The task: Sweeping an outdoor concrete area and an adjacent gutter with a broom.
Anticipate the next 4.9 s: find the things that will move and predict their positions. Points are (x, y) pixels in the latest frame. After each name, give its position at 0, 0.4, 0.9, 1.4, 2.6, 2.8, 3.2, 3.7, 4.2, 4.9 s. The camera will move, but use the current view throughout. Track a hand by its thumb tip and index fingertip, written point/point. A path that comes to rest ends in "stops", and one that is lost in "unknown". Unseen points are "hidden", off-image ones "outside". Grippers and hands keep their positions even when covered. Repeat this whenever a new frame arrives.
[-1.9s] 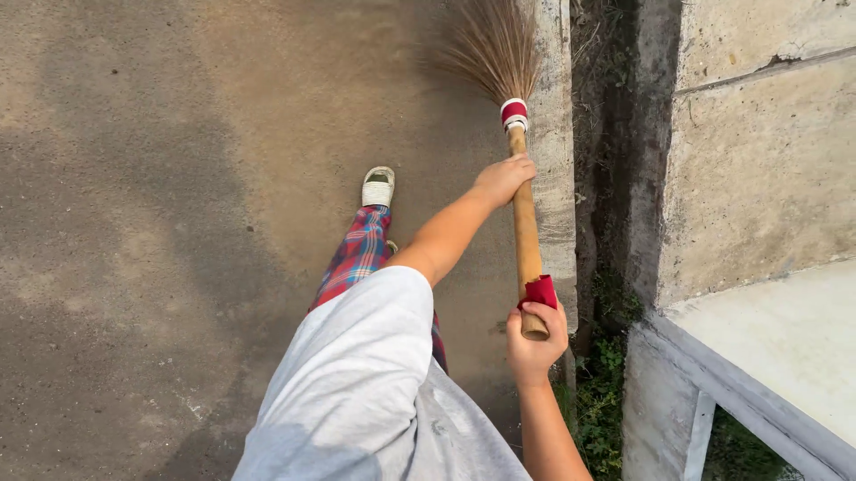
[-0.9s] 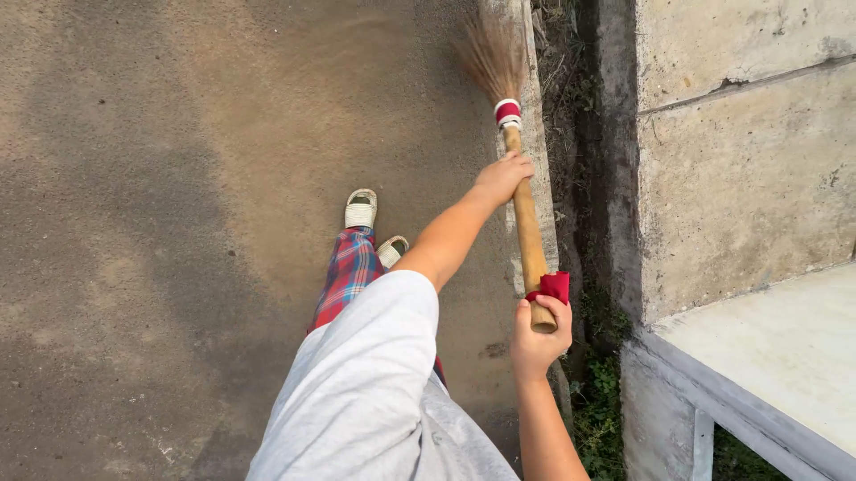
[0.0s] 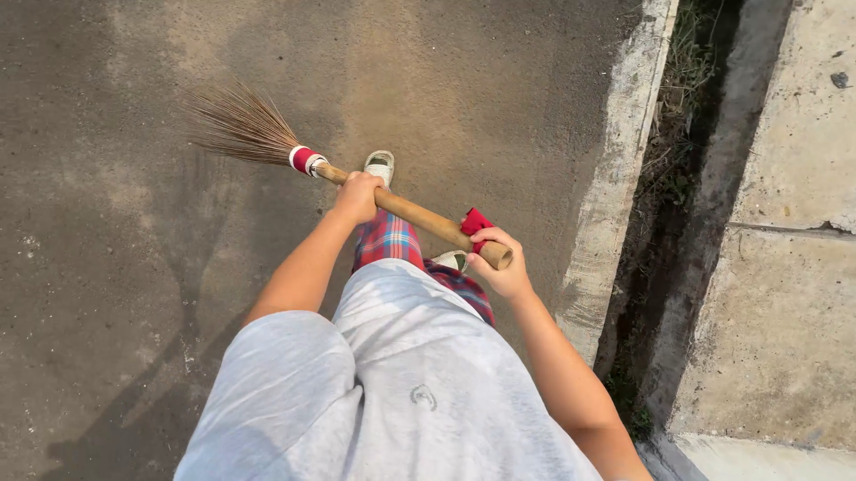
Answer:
stick broom with bamboo handle: (342, 179) (344, 89) (497, 30) (422, 66) (762, 126) (849, 167) outside outside outside (843, 338)
left hand: (374, 197)/(382, 191) (369, 127)/(375, 125) (503, 95)/(513, 89) (429, 119)/(440, 116) (712, 176)/(729, 174) (787, 209)/(800, 208) (787, 322)/(795, 327) (807, 228)/(831, 235) (855, 350)/outside (764, 343)/(782, 350)
right hand: (467, 259)/(472, 241) (399, 179)/(409, 167) (472, 140)/(498, 136) (460, 139)/(472, 130) (757, 234)/(779, 237) (770, 258)/(808, 271) (769, 298)/(796, 314) (841, 294)/outside outside (777, 466)/(794, 476)

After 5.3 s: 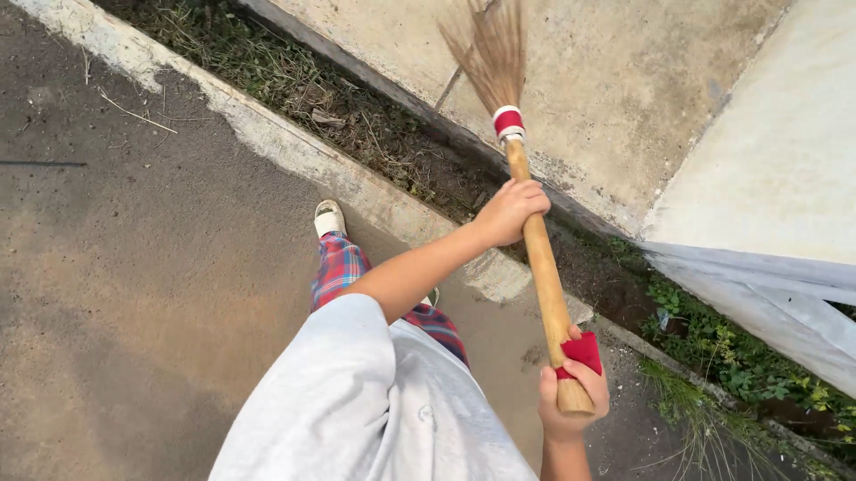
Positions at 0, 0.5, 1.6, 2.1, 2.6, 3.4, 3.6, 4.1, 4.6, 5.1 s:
stick broom with bamboo handle: (524, 184) (343, 97) outside outside outside outside outside outside (115, 169) (102, 21)
left hand: (533, 222)/(541, 213) (364, 133)/(366, 131) (260, 36)/(259, 16) (406, 7)/outside outside outside outside outside (183, 176)/(181, 164) (189, 45)/(177, 23)
right hand: (542, 363)/(563, 358) (345, 224)/(355, 210) (281, 97)/(289, 73) (382, 74)/(396, 57) (297, 3)/outside outside outside outside (158, 121)/(153, 110) (146, 61)/(134, 40)

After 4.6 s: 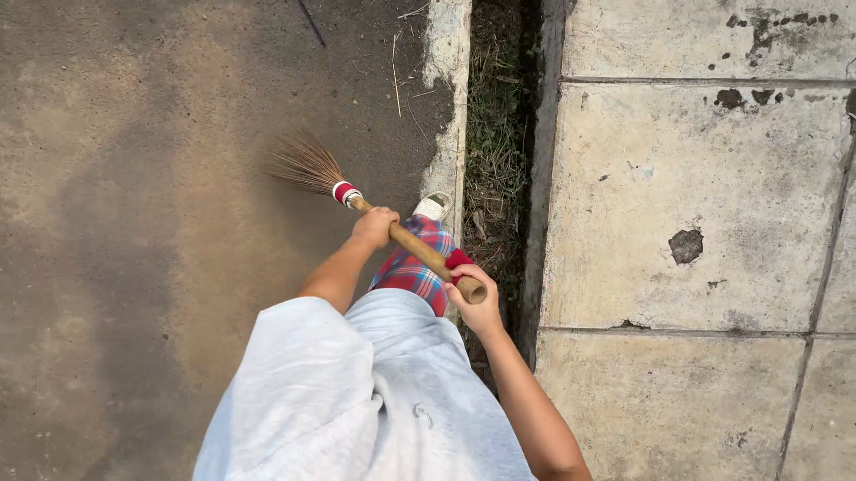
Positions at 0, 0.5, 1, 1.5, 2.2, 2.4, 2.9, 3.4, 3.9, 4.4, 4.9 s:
stick broom with bamboo handle: (374, 216) (502, 206) (309, 189) (334, 173) (247, 130) (371, 83) (254, 39) (368, 16) (197, 24) (2, 129) (151, 71)
left hand: (391, 234)/(401, 227) (510, 234)/(525, 226) (339, 214)/(344, 204) (375, 208)/(386, 193) (297, 159)/(300, 149) (415, 134)/(421, 120) (308, 105)/(309, 83) (411, 86)/(421, 71) (278, 84)/(277, 57) (94, 143)/(93, 131) (230, 107)/(231, 98)
right hand: (448, 288)/(454, 278) (508, 349)/(522, 346) (334, 289)/(343, 281) (338, 294)/(347, 293) (242, 205)/(244, 191) (330, 173)/(333, 160) (285, 115)/(294, 102) (310, 83)/(312, 66) (182, 32)/(191, 29) (85, 101)/(85, 85) (98, 167)/(99, 150)

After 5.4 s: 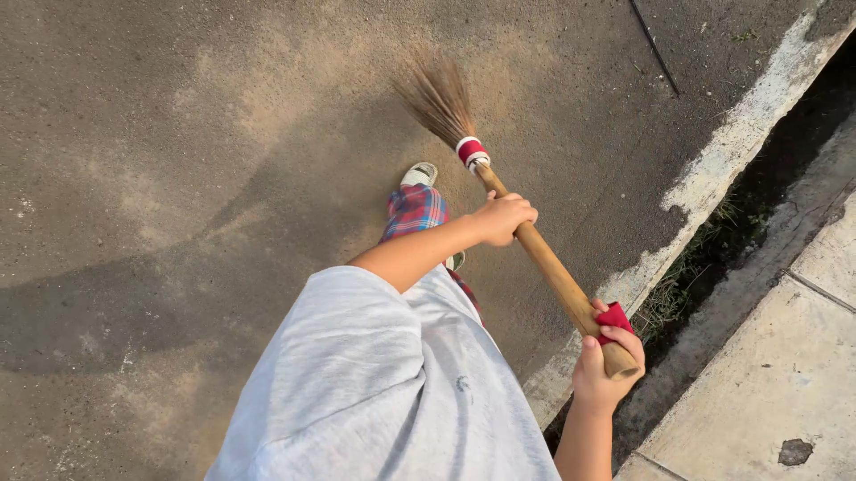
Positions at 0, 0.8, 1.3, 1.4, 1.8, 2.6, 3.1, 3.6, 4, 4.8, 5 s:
stick broom with bamboo handle: (503, 200) (485, 70) (473, 25) (382, 0) (440, 26) (448, 38) (784, 187) (691, 163) outside (817, 74) outside
left hand: (512, 235)/(527, 225) (495, 127)/(503, 126) (473, 99)/(485, 86) (394, 67)/(405, 60) (440, 81)/(448, 81) (440, 92)/(452, 91) (728, 232)/(741, 236) (639, 207)/(656, 204) (795, 253)/(808, 256) (749, 130)/(767, 129) (827, 151)/(853, 150)
right hand: (588, 335)/(605, 331) (484, 154)/(500, 150) (497, 136)/(514, 139) (437, 104)/(450, 98) (452, 103)/(466, 102) (482, 121)/(493, 116) (765, 258)/(789, 266) (750, 256)/(769, 253) outside outside outside

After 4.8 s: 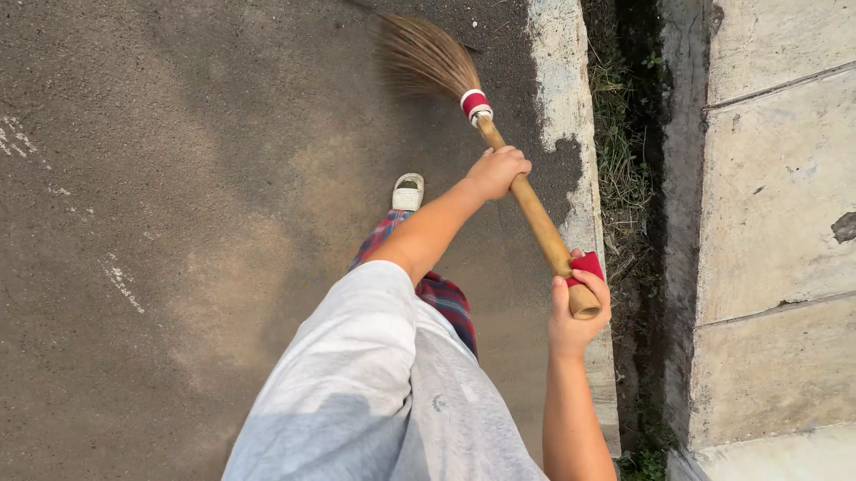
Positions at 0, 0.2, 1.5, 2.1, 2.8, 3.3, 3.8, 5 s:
stick broom with bamboo handle: (502, 154) (580, 138) (621, 233) (762, 255) (628, 212) (690, 252) (584, 266) (185, 353)
left hand: (509, 186)/(522, 176) (578, 175)/(596, 165) (612, 257)/(629, 245) (725, 270)/(750, 269) (611, 226)/(625, 218) (655, 264)/(679, 257) (561, 257)/(570, 245) (250, 311)/(250, 298)
right hand: (556, 278)/(572, 270) (605, 291)/(628, 291) (743, 400)/(762, 394) (775, 418)/(798, 424) (687, 336)/(706, 334) (747, 415)/(774, 415) (672, 390)/(688, 376) (268, 395)/(258, 382)

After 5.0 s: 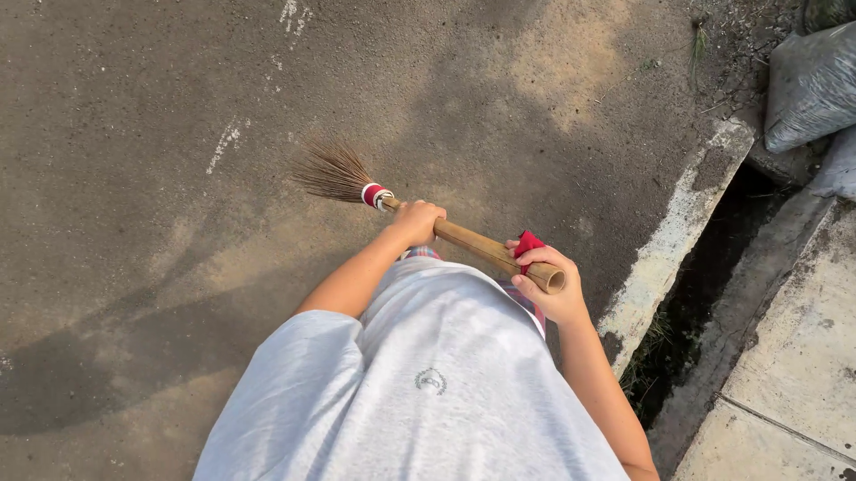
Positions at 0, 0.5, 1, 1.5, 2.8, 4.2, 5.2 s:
stick broom with bamboo handle: (411, 214) (335, 163) (506, 76) (345, 69) (368, 53) (651, 170) (797, 221)
left hand: (431, 234)/(440, 226) (361, 191)/(366, 182) (519, 121)/(526, 112) (372, 118)/(376, 102) (368, 97)/(379, 90) (622, 208)/(633, 205) (745, 259)/(768, 259)
right hand: (513, 280)/(520, 266) (430, 195)/(435, 179) (498, 126)/(509, 115) (412, 100)/(419, 91) (354, 101)/(366, 95) (606, 221)/(626, 225) (792, 279)/(814, 288)

